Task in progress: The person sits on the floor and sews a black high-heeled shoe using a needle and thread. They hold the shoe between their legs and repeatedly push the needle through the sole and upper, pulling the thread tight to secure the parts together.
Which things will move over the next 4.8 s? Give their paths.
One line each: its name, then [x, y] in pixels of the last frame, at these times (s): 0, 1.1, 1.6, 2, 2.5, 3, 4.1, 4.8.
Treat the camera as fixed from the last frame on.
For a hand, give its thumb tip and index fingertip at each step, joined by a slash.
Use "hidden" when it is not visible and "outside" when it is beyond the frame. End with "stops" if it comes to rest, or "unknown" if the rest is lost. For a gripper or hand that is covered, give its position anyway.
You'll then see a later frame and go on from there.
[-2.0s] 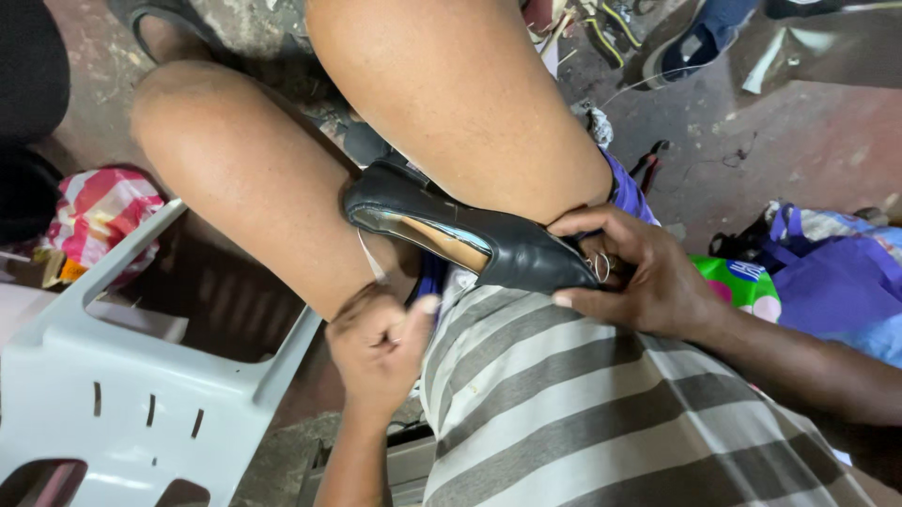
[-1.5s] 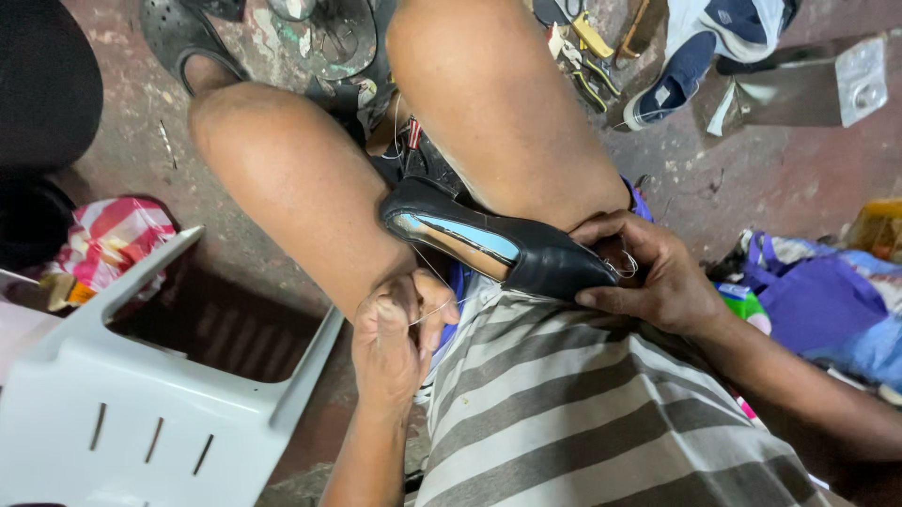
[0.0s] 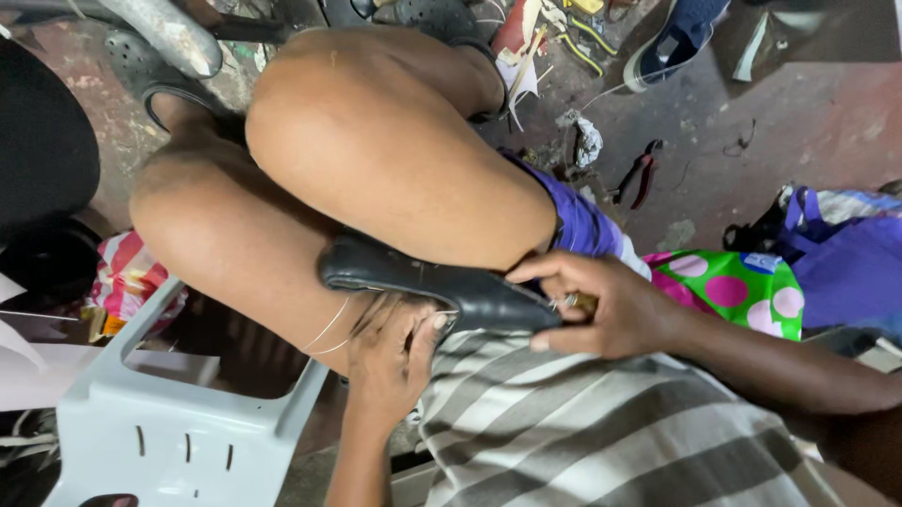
black leather shoe with tan sole: [440, 286] [421, 294] [417, 284] [389, 324] [387, 333] [382, 328] [393, 309] [390, 300]
sewing awl needle: [575, 300] [538, 248] [527, 261] [535, 284] [499, 417] [502, 389] [492, 386] [513, 337]
white sewing thread: [331, 331] [330, 341] [333, 345] [318, 350] stops
left hand: [437, 314]/[430, 314] [439, 332]/[434, 320] [496, 359]/[473, 345] [456, 414]/[440, 342] [446, 429]/[436, 349] [468, 413]/[448, 349] [461, 412]/[455, 339] [496, 357]/[472, 334]
right hand: [539, 347]/[508, 275] [524, 257]/[548, 285] [518, 257]/[522, 293] [557, 296]/[530, 272] [535, 408]/[482, 396] [557, 398]/[493, 381] [580, 401]/[485, 373] [576, 341]/[503, 333]

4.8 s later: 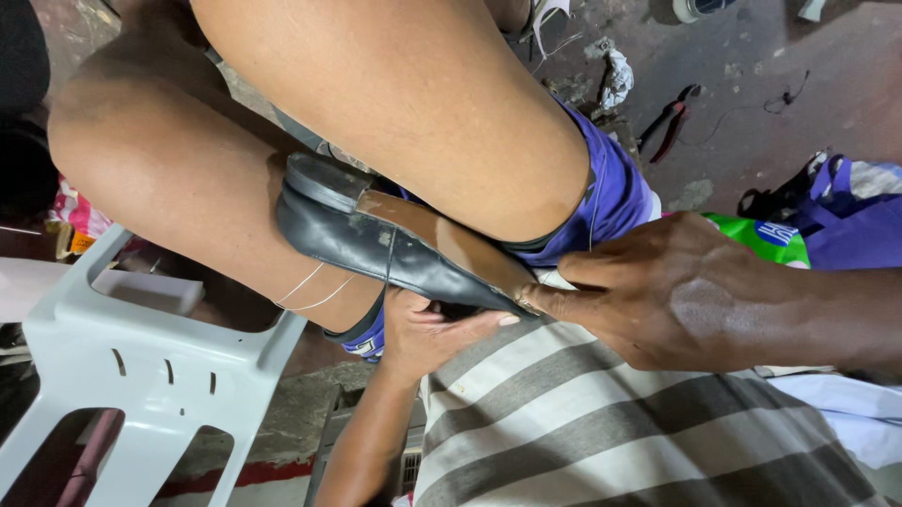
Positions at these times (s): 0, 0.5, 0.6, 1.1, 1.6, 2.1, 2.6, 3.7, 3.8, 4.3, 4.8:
black leather shoe with tan sole: [402, 246] [408, 235] [404, 235] [435, 230] [435, 230] [433, 233] [425, 235] [430, 248] [428, 244] [429, 238] [439, 234]
sewing awl needle: [536, 301] [553, 285] [556, 282] [575, 265] [595, 251] [584, 267] hidden hidden hidden [658, 222] [627, 265]
white sewing thread: [313, 293] [313, 293] [313, 293] [354, 274] [330, 276] [319, 296] [313, 284] [319, 290] [315, 287] [318, 280] [342, 305]
left hand: [513, 320]/[489, 293] [516, 311]/[502, 285] [511, 317]/[502, 294] [327, 308]/[345, 312] [446, 310]/[418, 294] [449, 263]/[450, 255] [459, 274]/[452, 299] [456, 283]/[451, 292] [454, 283]/[455, 295] [427, 267]/[424, 257] [580, 270]/[588, 249]
right hand: [606, 313]/[525, 296] [576, 313]/[554, 296] [587, 312]/[551, 292] [602, 264]/[567, 253] [610, 265]/[582, 242] [611, 272]/[578, 257] [622, 287]/[560, 262] [571, 285]/[619, 257] [572, 289]/[630, 255] [636, 236]/[701, 211] [613, 310]/[624, 262]

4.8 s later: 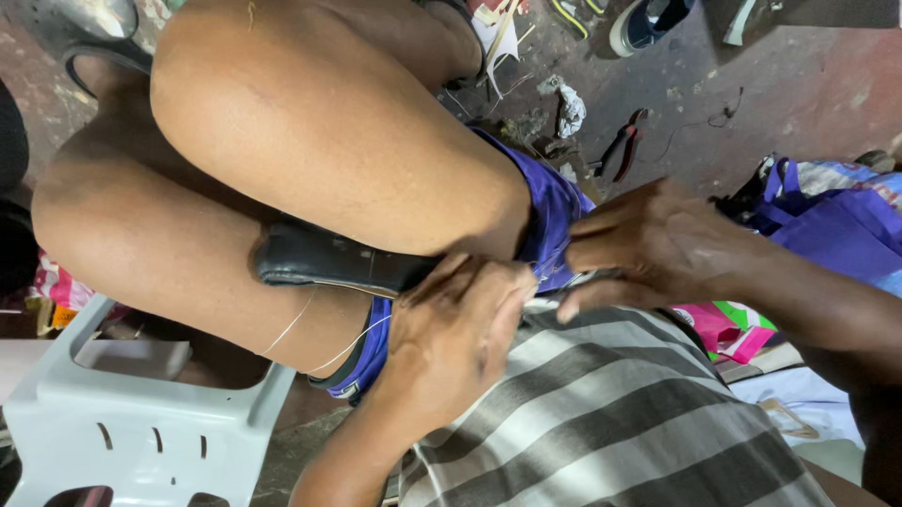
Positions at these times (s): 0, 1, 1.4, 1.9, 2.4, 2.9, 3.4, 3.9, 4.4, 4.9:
black leather shoe with tan sole: [388, 270] [382, 269] [390, 272] [398, 272] [401, 273] [405, 272] [402, 279] [402, 282] [403, 281] [406, 288]
sewing awl needle: [578, 279] [530, 289] [539, 297] [550, 306] [551, 299] [550, 296] [556, 300] [561, 295] [566, 291] [597, 235]
white sewing thread: [310, 345] [319, 346] [319, 339] [315, 338] [311, 309] [361, 303] [308, 318] [306, 325] [310, 322] [312, 331]
left hand: [524, 289]/[526, 269] [544, 339]/[515, 212] [553, 342]/[522, 213] [547, 327]/[525, 219] [386, 354]/[357, 395] [308, 354]/[314, 336] [413, 306]/[406, 285] [419, 316]/[410, 293] [420, 319]/[403, 316] [415, 321]/[396, 331]
right hand: [569, 322]/[576, 276] [526, 296]/[526, 298] [610, 165]/[589, 146] [563, 305]/[529, 265] [509, 347]/[489, 270] [523, 337]/[490, 271] [538, 348]/[501, 256] [544, 324]/[522, 261] [553, 316]/[546, 302] [588, 263]/[587, 278]

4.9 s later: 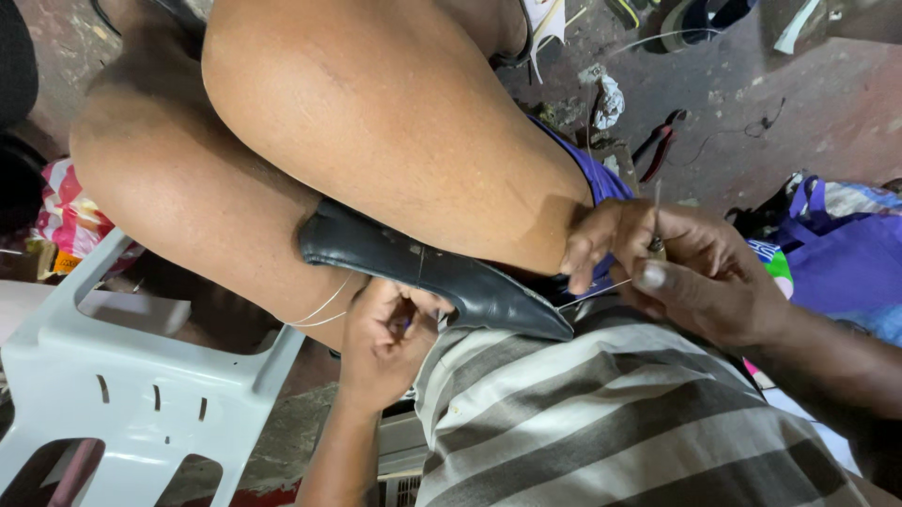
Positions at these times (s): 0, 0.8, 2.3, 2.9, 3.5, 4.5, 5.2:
black leather shoe with tan sole: [434, 275] [478, 269] [335, 291] [337, 273] [418, 244] [413, 238] [450, 244]
sewing awl needle: [657, 237] [597, 232] [440, 387] [460, 342] [520, 306] hidden [570, 271]
white sewing thread: [321, 310] [381, 313] [335, 285] [335, 285] [335, 285] [335, 285] [384, 309]
left hand: [440, 310]/[421, 319] [485, 317]/[477, 299] [392, 403]/[381, 333] [419, 359]/[396, 297] [500, 325]/[481, 279] [512, 307]/[484, 282] [335, 343]/[356, 348]
right hand: [645, 266]/[639, 281] [583, 244]/[603, 270] [505, 377]/[419, 386] [541, 349]/[454, 338] [602, 310]/[503, 298] [580, 320]/[523, 284] [583, 268]/[556, 251]

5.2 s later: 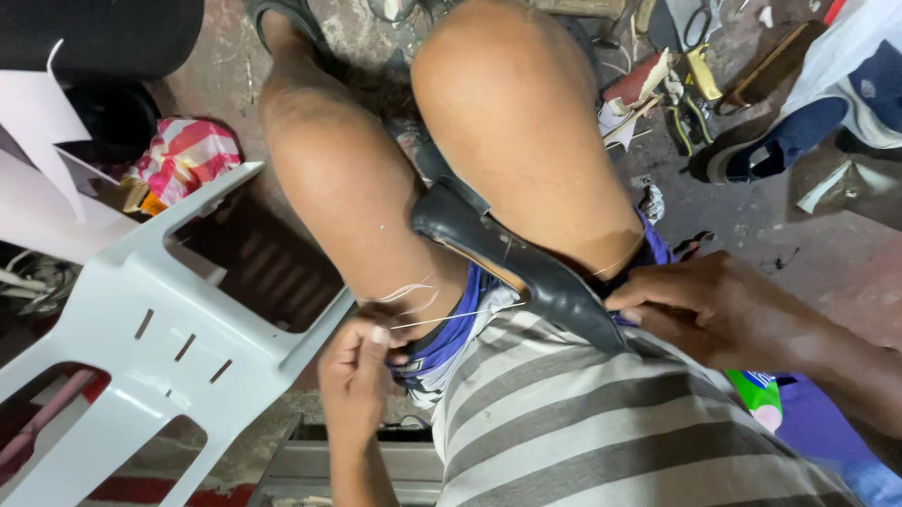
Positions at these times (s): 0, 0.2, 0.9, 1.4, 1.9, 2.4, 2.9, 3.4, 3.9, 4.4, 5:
black leather shoe with tan sole: [517, 268] [517, 268] [514, 266] [520, 268] [521, 278] [510, 262] [503, 265] [505, 263] [505, 262] [537, 251] [523, 250]
sewing awl needle: [620, 318] [618, 316] [622, 307] [606, 308] [608, 311] [610, 313] [612, 316] [618, 293] [646, 297] [652, 322] [624, 313]
white sewing thread: [423, 313] [405, 312] [400, 321] [608, 269] [613, 272] [592, 269] [394, 312] [394, 306] [587, 302] [415, 302] [411, 297]
left hand: [381, 324]/[394, 337] [308, 345]/[278, 339] [495, 287]/[502, 284] [533, 300]/[523, 319] [538, 307]/[529, 324] [519, 299]/[516, 308] [517, 294]/[513, 300] [510, 292]/[518, 289] [479, 289]/[493, 277] [624, 301]/[629, 284] [605, 300]/[607, 281]
right hand: [632, 318]/[612, 298] [620, 316]/[603, 296] [647, 316]/[614, 297] [659, 337]/[614, 306] [648, 343]/[605, 302] [638, 320]/[614, 300] [610, 313]/[638, 296] [624, 307]/[640, 282] [634, 325]/[673, 301] [643, 372]/[654, 329] [650, 332]/[631, 316]

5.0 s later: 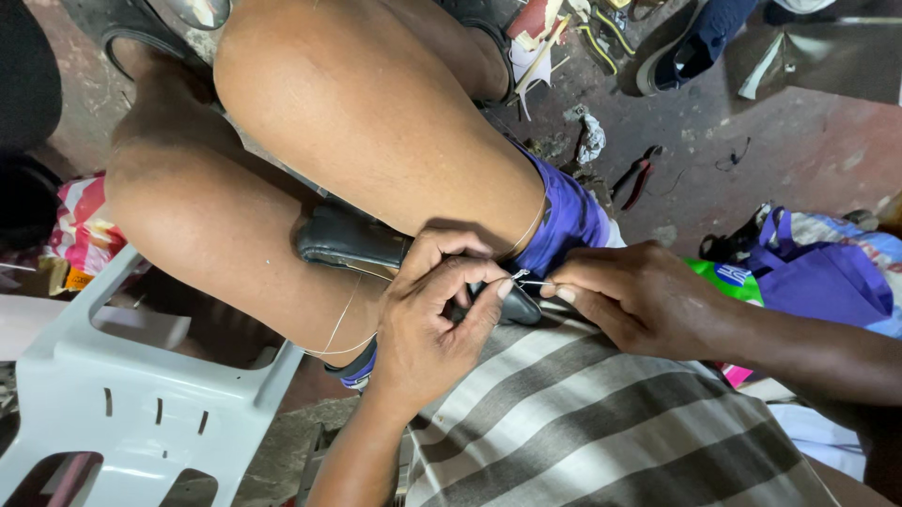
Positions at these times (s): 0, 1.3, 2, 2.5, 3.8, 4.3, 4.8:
black leather shoe with tan sole: [409, 262] [422, 269] [415, 260] [415, 276] [408, 267] [375, 241] [408, 242]
sewing awl needle: [545, 284] [554, 263] [552, 281] [594, 256] [601, 299] hidden hidden
white sewing thread: [338, 327] [528, 262] [348, 322] [320, 338] [310, 314] [367, 269] [408, 237]
left hand: [505, 288]/[499, 270] [391, 308]/[370, 289] [251, 347]/[250, 377] [510, 311]/[469, 261] [498, 317]/[508, 262] [555, 291]/[505, 214] [537, 279]/[469, 195]
right hand: [575, 297]/[552, 286] [560, 270]/[541, 269] [513, 326]/[498, 261] [582, 251]/[541, 234] [610, 300]/[607, 314] unknown

